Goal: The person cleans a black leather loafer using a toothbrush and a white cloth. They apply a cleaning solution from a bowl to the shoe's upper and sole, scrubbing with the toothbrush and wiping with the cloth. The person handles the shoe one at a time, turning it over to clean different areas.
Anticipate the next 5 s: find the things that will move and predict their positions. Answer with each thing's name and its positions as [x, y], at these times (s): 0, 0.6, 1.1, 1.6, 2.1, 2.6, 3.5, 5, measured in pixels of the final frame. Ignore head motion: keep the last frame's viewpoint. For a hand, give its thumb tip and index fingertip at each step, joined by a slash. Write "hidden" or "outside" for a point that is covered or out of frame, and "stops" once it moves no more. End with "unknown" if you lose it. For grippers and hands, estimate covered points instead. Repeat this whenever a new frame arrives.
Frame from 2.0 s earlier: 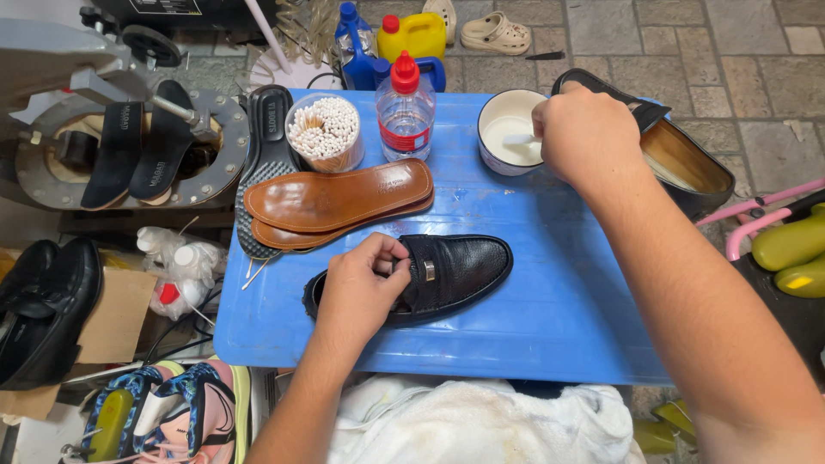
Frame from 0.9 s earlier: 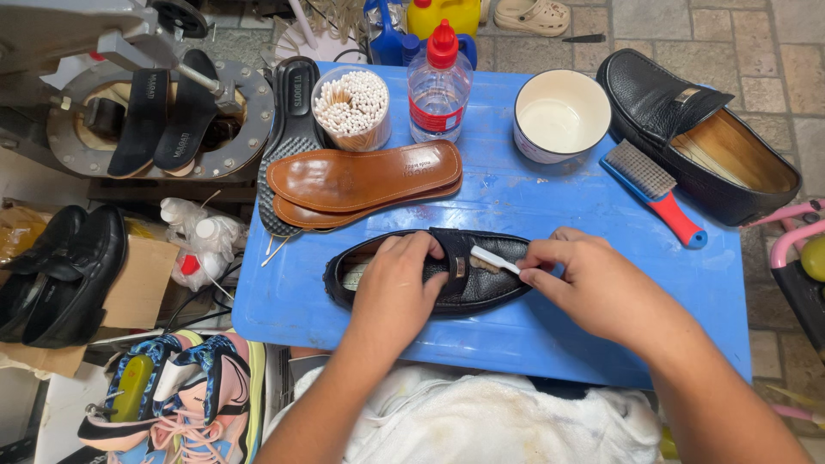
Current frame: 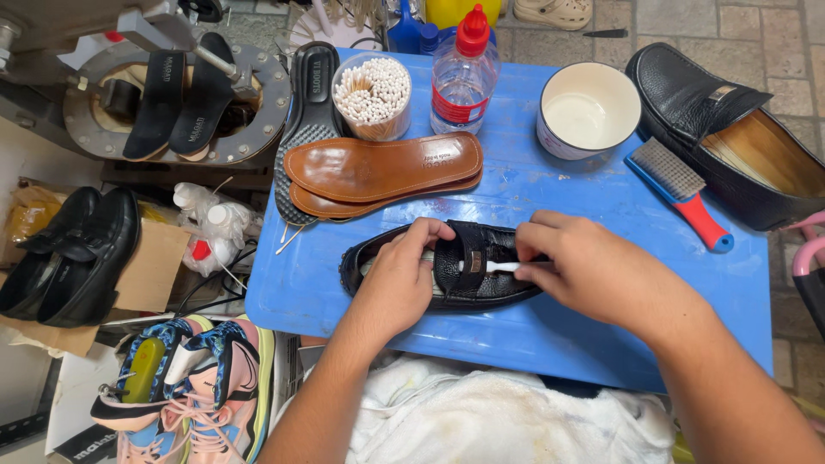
white toothbrush: [516, 267] [491, 266] [507, 282] [522, 280] [541, 285] [544, 285] [518, 255] [510, 268]
left hand: [426, 260]/[445, 232] [427, 263]/[446, 233] [425, 263]/[446, 233] [426, 265]/[450, 235] [428, 262]/[448, 234] [429, 263]/[449, 235] [444, 243]/[440, 236] [426, 245]/[435, 231]
right hand: [523, 282]/[522, 265] [517, 283]/[505, 268] [525, 303]/[516, 288] [533, 293]/[526, 277] [553, 304]/[550, 289] [554, 300]/[550, 284] [559, 285]/[525, 258] [531, 305]/[508, 266]

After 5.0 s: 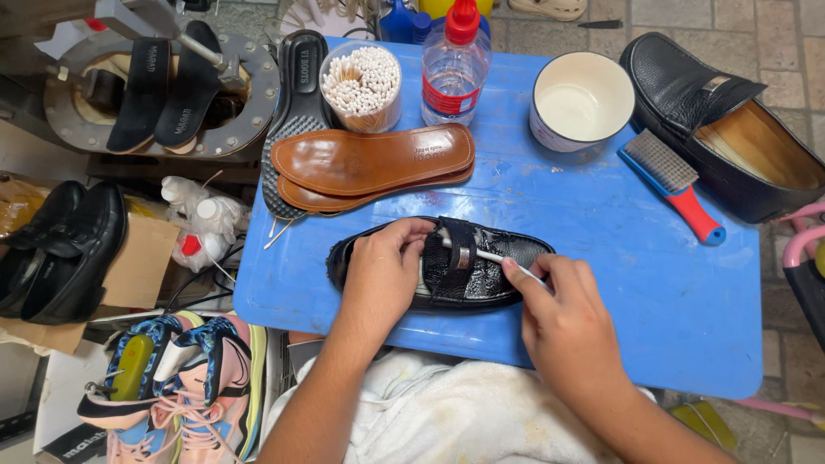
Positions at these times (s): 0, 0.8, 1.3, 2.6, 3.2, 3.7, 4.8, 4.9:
white toothbrush: [504, 262] [504, 271] [481, 261] [525, 267] [492, 278] [573, 276] [512, 276] [528, 284]
right hand: [525, 299]/[502, 259] [515, 287]/[505, 267] [494, 279]/[492, 268] [529, 289]/[531, 271] [500, 295]/[504, 281] [582, 293]/[583, 276] [521, 297]/[529, 290] [541, 297]/[544, 288]

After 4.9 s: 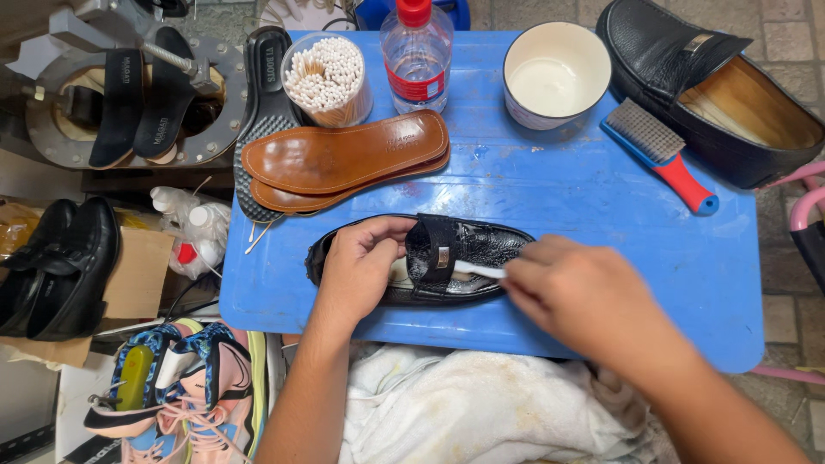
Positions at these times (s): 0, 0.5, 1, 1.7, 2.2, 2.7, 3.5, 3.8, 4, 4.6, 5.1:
white toothbrush: [500, 273] [493, 265] [594, 244] [610, 271] stops
white cloth: [483, 407] [483, 407] [483, 407] [483, 407] [490, 406] [456, 414] [491, 393] [489, 391] [499, 382] [483, 368] [475, 368]
left hand: [395, 241]/[415, 223] [392, 244]/[415, 226] [389, 245]/[414, 225] [414, 282]/[405, 270] [372, 365]/[381, 348] [387, 396]/[386, 384] [446, 348]/[451, 333] [486, 309]/[495, 263] [476, 308]/[477, 279] [424, 255]/[404, 243] [410, 249]/[393, 244]
right hand: [516, 286]/[519, 276] [498, 280]/[506, 269] [611, 262]/[621, 252] [554, 372]/[557, 341] [635, 410]/[637, 406] [490, 412]/[472, 333] [614, 371]/[620, 278] [545, 307]/[544, 289] [580, 279]/[559, 287] [519, 240]/[516, 227] [456, 297]/[459, 239]

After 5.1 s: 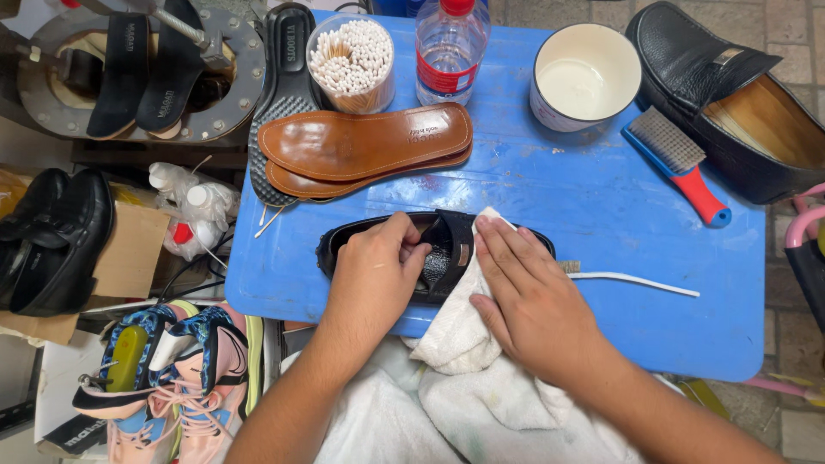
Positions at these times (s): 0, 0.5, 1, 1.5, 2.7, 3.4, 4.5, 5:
black leather loafer: [436, 256] [431, 259] [430, 259] [426, 256] [430, 256] [428, 261] [479, 238] [481, 258]
white cloth: [483, 369] [483, 380] [486, 384] [481, 381] [480, 368] [481, 384] [545, 431] [519, 414]
left hand: [427, 247]/[410, 241] [431, 226]/[426, 226] [432, 229]/[427, 226] [429, 226]/[424, 222] [433, 227]/[428, 226] [429, 230]/[418, 225] [435, 219]/[415, 145] [456, 256]/[404, 180]
right hand: [473, 299]/[480, 240] [493, 311]/[467, 273] [520, 313]/[484, 278] [483, 316]/[457, 275] [485, 306]/[485, 227] [521, 318]/[512, 291] outside/[737, 462] unknown

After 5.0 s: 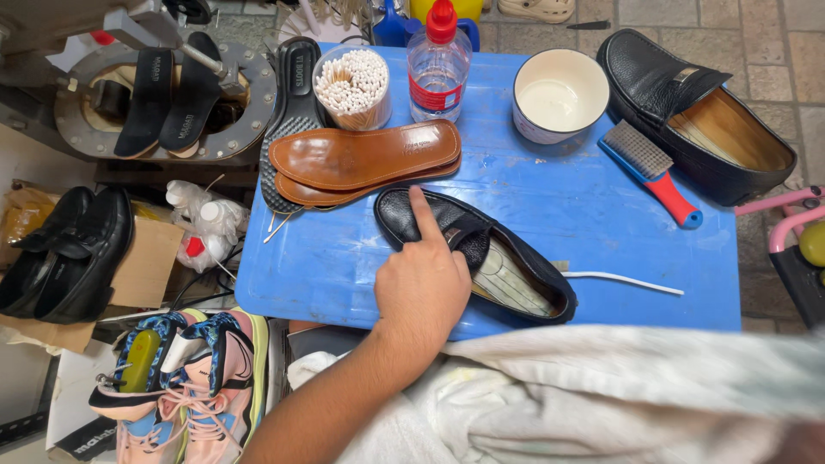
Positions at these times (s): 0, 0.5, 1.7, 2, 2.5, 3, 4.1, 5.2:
black leather loafer: [474, 255] [459, 257] [464, 255] [467, 255] [469, 257] [471, 258] [484, 265] [457, 262]
white cloth: [508, 391] [488, 380] [484, 387] [489, 389] [486, 389] [487, 393] [507, 391] [483, 401]
left hand: [452, 254]/[405, 186] [444, 302]/[451, 200] [449, 303]/[473, 202] [452, 300]/[472, 204] [450, 301]/[474, 205] [450, 304]/[475, 204] [511, 322]/[487, 301] [529, 318]/[464, 272]

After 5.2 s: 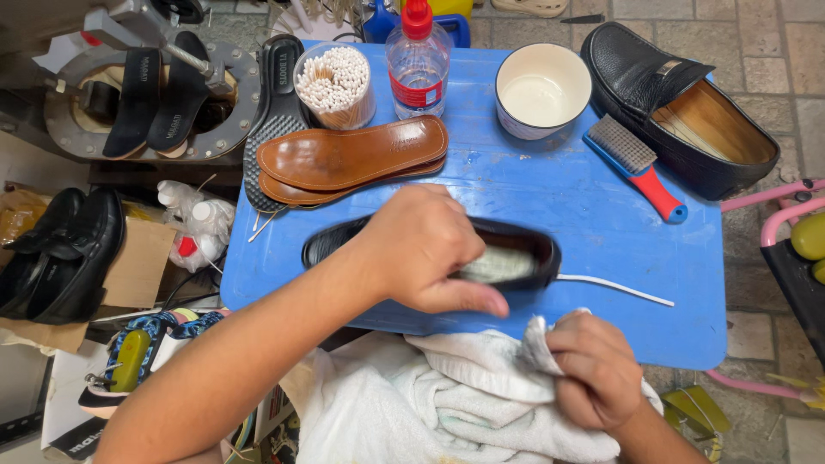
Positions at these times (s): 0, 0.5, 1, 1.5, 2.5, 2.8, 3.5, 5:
black leather loafer: [432, 258] [432, 230] [413, 255] [421, 245] [413, 246] [413, 246] [413, 246] [430, 254]
white toothbrush: [603, 282] [603, 282] [603, 282] [603, 282] [603, 282] [603, 282] [615, 225] [486, 239]
white cloth: [467, 397] [460, 406] [461, 394] [461, 394] [461, 394] [464, 394] [510, 392] [461, 381]
left hand: [495, 312]/[435, 268] [366, 157]/[415, 215] [401, 240]/[401, 238] [388, 245]/[397, 181] [405, 265]/[382, 266] [448, 338]/[446, 324] [486, 381]/[499, 363] [421, 253]/[431, 252]
right hand: [553, 360]/[554, 355] [437, 392]/[440, 277] [508, 304]/[477, 244] [469, 268]/[437, 214] [480, 262]/[471, 245] [482, 308]/[481, 289] [610, 233]/[617, 223] [495, 254]/[497, 243]

